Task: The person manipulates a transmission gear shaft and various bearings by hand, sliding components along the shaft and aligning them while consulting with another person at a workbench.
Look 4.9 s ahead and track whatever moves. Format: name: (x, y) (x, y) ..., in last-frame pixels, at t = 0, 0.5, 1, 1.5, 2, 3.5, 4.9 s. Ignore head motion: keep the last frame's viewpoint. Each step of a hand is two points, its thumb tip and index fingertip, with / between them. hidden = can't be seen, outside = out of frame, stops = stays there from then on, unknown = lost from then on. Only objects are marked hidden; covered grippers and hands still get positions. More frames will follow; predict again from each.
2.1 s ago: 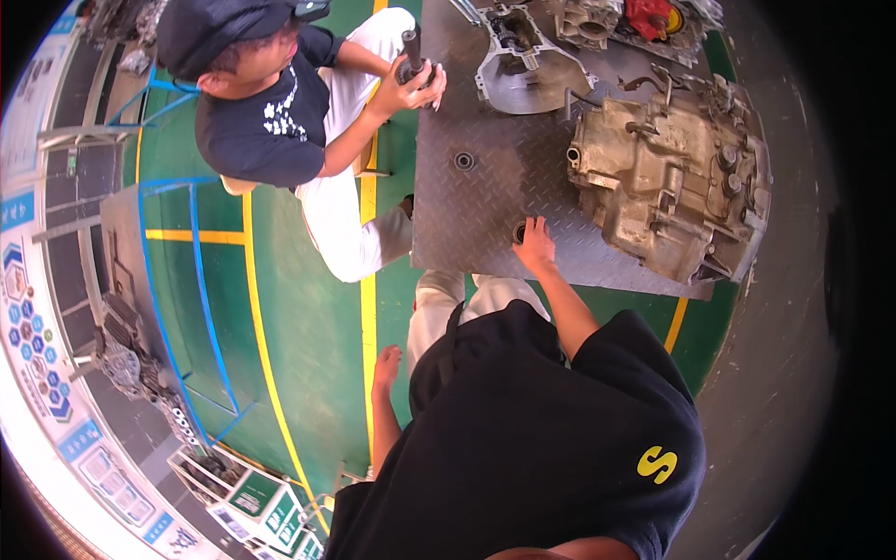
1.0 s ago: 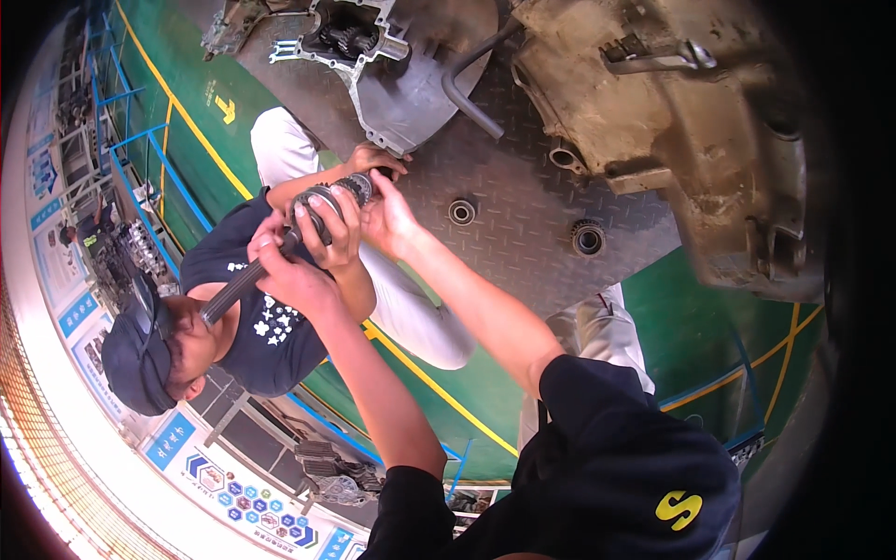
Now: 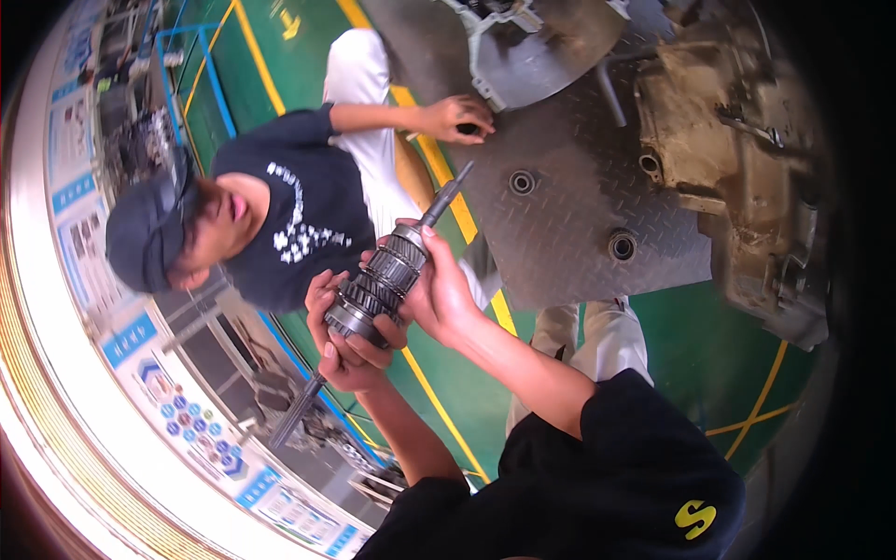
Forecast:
long splined transmission shaft: (340, 336) (377, 425) (478, 372) (505, 337) (504, 341) (499, 372) (499, 361)
short input shaft with gear and bearing: (433, 213) (406, 379) (405, 486) (467, 413) (494, 327) (592, 231) (577, 195)
large synchronizer hub assembly: (354, 321) (363, 442) (450, 413) (458, 414) (467, 394) (468, 411) (498, 393)
steel helical gear: (367, 300) (368, 433) (457, 405) (466, 404) (473, 385) (477, 402) (515, 387)
small straight-splined hub: (395, 266) (385, 411) (430, 403) (472, 395) (482, 373) (492, 390) (540, 388)
left hand: (328, 344)/(329, 284) (331, 456)/(329, 438) (426, 400)/(417, 392) (435, 395)/(432, 393) (444, 383)/(445, 374) (448, 398)/(450, 386) (477, 374)/(491, 363)
right hand: (429, 227)/(400, 225) (410, 388)/(388, 358) (410, 485)/(387, 464) (470, 433)/(423, 414) (504, 303)/(457, 329) (582, 209)/(580, 218) (536, 404)/(513, 371)

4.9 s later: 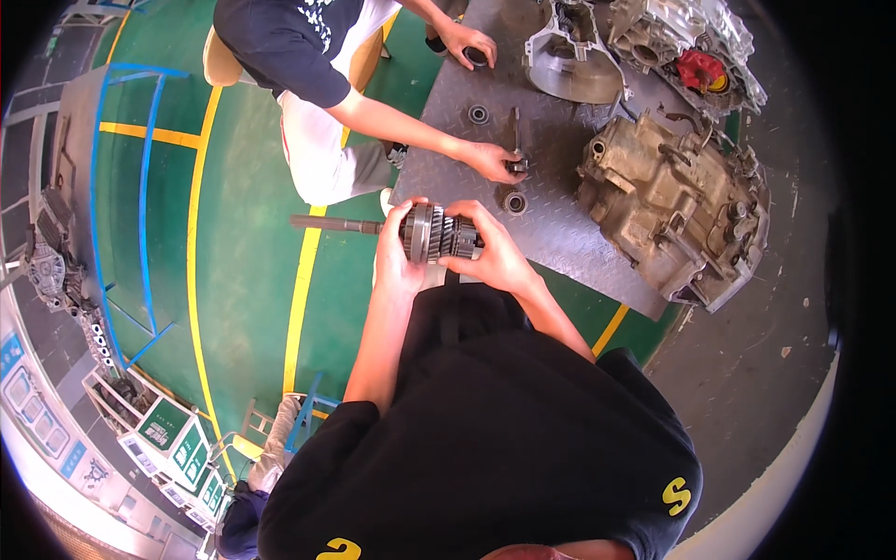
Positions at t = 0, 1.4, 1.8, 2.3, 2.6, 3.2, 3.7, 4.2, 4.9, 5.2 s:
long splined transmission shaft: (385, 228) (379, 233) (380, 242) (409, 241) (476, 255) (540, 297) (538, 301) (553, 291) (516, 255) (501, 243)
helical gear with brass synchro ring: (514, 203) (514, 203) (514, 203) (514, 203) (514, 203) (514, 203) (514, 203) (508, 191) (476, 209) (530, 239)
large synchronizer hub assembly: (416, 232) (358, 230) (352, 238) (380, 233) (404, 222) (452, 176) (456, 168) stops
steel helical gear: (434, 234) (374, 231) (368, 241) (392, 236) (415, 227) hidden hidden hidden hidden hidden
small straight-splined hub: (466, 239) (468, 231) (465, 247) (485, 256) (553, 286) (565, 344) (561, 354) (579, 360) (581, 311) (566, 281)
left hand: (402, 204)/(420, 200) (338, 202)/(360, 193) (333, 216)/(357, 200) (355, 205)/(384, 201) (376, 191)/(409, 195) (459, 186)/(455, 168) (497, 218)/(507, 183) (512, 207)/(516, 188) (461, 177)/(489, 177) (550, 247)/(511, 176)
right hand: (446, 261)/(449, 211) (442, 254)/(441, 213) (465, 255)/(439, 224) (480, 252)/(461, 239) (543, 288)/(535, 269) (568, 334)/(567, 324) (568, 347)/(565, 334) (597, 358)/(583, 337) (596, 301)/(573, 285) (582, 267)/(559, 256)

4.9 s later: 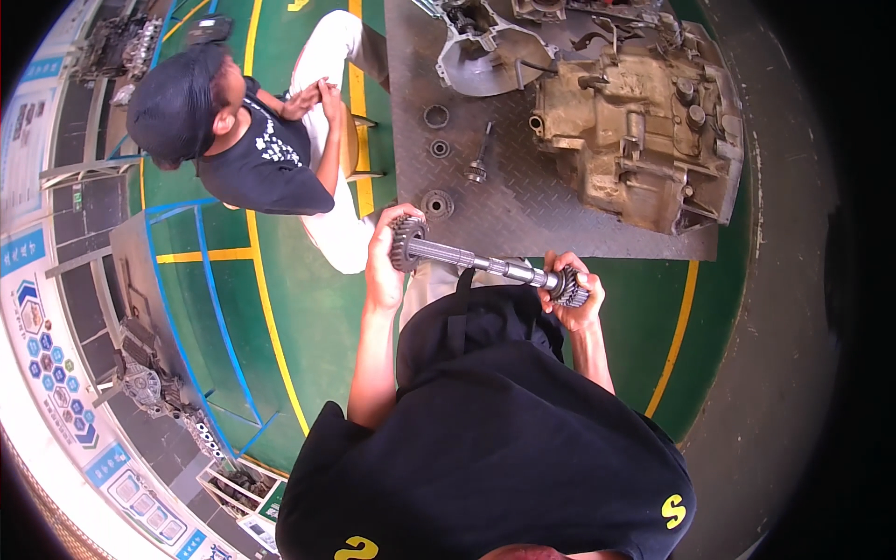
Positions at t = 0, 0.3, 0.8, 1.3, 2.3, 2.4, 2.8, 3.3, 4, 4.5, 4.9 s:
long splined transmission shaft: (487, 263) (468, 258) (438, 270) (416, 260) (373, 248) (372, 244) (359, 261) (396, 288) (643, 313) (626, 365) (613, 375)
helical gear with brass synchro ring: (406, 244) (438, 253) (487, 267) (466, 257) (441, 253) (442, 250) (436, 261) (482, 279) (609, 286) (591, 340) (582, 346)
small straight-splined hub: (575, 290) (548, 267) (504, 260) (492, 264) (455, 262) (456, 261) (465, 278) (488, 282) hidden hidden hidden
left hand: (379, 226)/(413, 212) (453, 251)/(400, 209) (503, 282)/(442, 233) (470, 275)/(445, 243) (411, 263)/(374, 225) (418, 262)/(371, 221) (426, 301)/(355, 214) (471, 321)/(464, 248) (431, 229)/(428, 215) (442, 225)/(439, 210) (435, 213)/(430, 201)
right hand: (586, 274)/(558, 268) (561, 246)/(531, 246) (507, 226)/(463, 217) (494, 238)/(450, 227) (451, 248)/(416, 223) (451, 245)/(417, 219) (466, 247)/(421, 234) (488, 255)/(432, 231) (631, 281)/(632, 262) (610, 344)/(620, 318) (601, 351)/(609, 327)

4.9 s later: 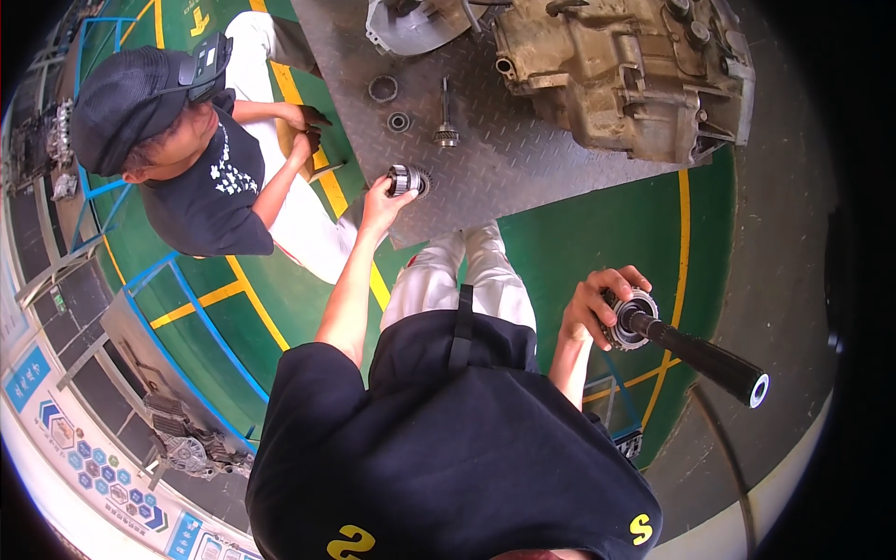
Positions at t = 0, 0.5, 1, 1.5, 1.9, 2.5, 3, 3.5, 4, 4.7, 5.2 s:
long splined transmission shaft: (664, 336) (655, 323) (645, 319) (622, 301) (617, 294) (493, 257) (465, 278) (505, 347) (443, 293) (417, 296) (405, 296)
helical gear with brass synchro ring: (630, 319) (621, 313) (613, 310) (596, 301) (593, 294) (529, 275) (506, 289) (520, 327) (497, 304) (420, 296) (415, 300)
large synchronizer hub assembly: (403, 181) (389, 151) stops
small straight-splined hub: hidden hidden hidden hidden hidden hidden hidden hidden (529, 311) (445, 320) (449, 315)
left hand: (414, 194)/(405, 181) (403, 165)/(389, 151) (419, 202)/(415, 186) (424, 207)/(418, 192) (427, 207)/(419, 192) (477, 287)/(500, 246) (494, 303)/(506, 268) (428, 233)/(416, 216) (492, 344)/(506, 278) (410, 257)/(420, 267) (403, 263)/(414, 265)
right hand: (645, 311)/(651, 286) (638, 310)/(640, 282) (630, 310)/(628, 278) (619, 298)/(614, 267) (615, 295)/(611, 262) (568, 267)/(536, 238) (534, 274)/(498, 257) (544, 301)/(516, 299) (537, 284)/(501, 264) (435, 352)/(444, 286) (430, 332)/(442, 286)

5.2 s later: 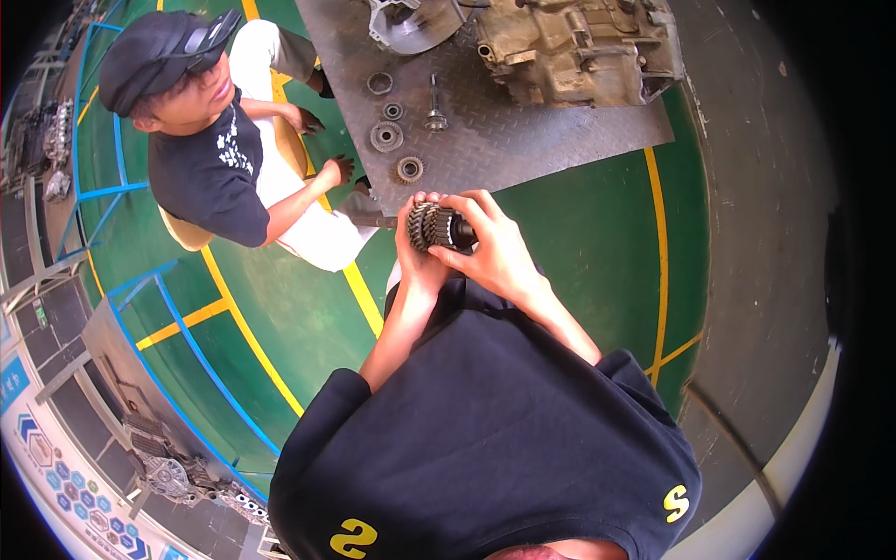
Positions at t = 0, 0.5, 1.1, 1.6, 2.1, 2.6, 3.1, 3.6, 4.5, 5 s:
long splined transmission shaft: (413, 224) (414, 221) (414, 220) (411, 221) (413, 217) (385, 203) (536, 188) (566, 208) (570, 215) (564, 209)
helical gear with brass synchro ring: (423, 227) (424, 225) (417, 223) (420, 224) (426, 221) (439, 209) (498, 197) (545, 189) (549, 200) (543, 194)
dark synchronizer sleeve ring: (379, 84) (379, 84) (379, 84) (379, 84) (379, 84) (379, 84) (379, 84) (379, 84) (370, 101) (398, 201)
small straight-splined hub: (458, 231) (486, 237) (481, 235) (476, 231) (482, 227) (478, 211) hidden hidden hidden hidden
left hand: (408, 200)/(419, 200) (414, 198)/(424, 198) (408, 199)/(416, 196) (408, 200)/(421, 194) (413, 195)/(426, 194) (420, 183)/(428, 182) (535, 198)/(535, 171) (429, 154)/(421, 151) (380, 110)/(365, 86) (413, 200)/(386, 192)
right hand: (440, 253)/(449, 201) (471, 250)/(485, 209) (449, 245)/(461, 202) (452, 244)/(472, 212) (456, 238)/(469, 210) (450, 221)/(461, 192) (532, 166)/(507, 166) (549, 155)/(536, 162) (548, 173)/(538, 177) (539, 168)/(530, 176)

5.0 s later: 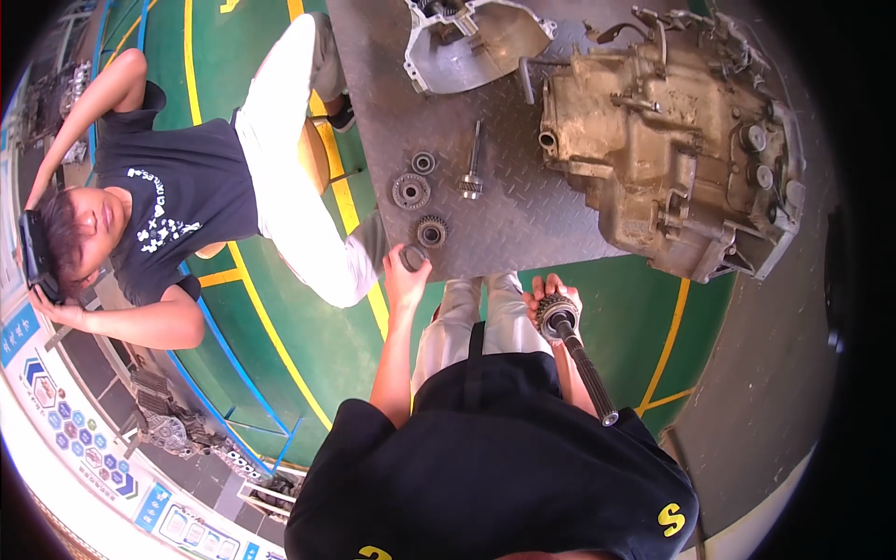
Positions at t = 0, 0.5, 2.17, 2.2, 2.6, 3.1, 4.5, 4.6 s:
long splined transmission shaft: (571, 342) (585, 309) (414, 331) (411, 335) (416, 344) (439, 360) (403, 362) (409, 362)
helical gear with brass synchro ring: (557, 318) (561, 294) (447, 329) (444, 332) (440, 342) (437, 362) (413, 359) (419, 360)
dark synchronizer sleeve ring: (412, 258) (423, 265) (496, 293) (493, 296) (496, 299) (406, 286) (443, 376) (449, 374)
small straight-splined hub: hidden hidden (486, 327) (483, 330) (480, 337) (457, 360) (437, 353) (443, 353)
left hand: (427, 262)/(401, 245) (440, 267)/(413, 249) (420, 300)/(441, 305) (415, 303)/(436, 307) (415, 317)/(432, 319) (423, 334)/(439, 327) (399, 333)/(411, 330) (404, 332)/(416, 329)
right hand: (565, 284)/(551, 293) (561, 261)/(547, 268) (515, 327)/(488, 293) (508, 336)/(485, 295) (483, 363)/(481, 314) (454, 385)/(434, 356) (479, 357)/(442, 369) (487, 353)/(450, 369)

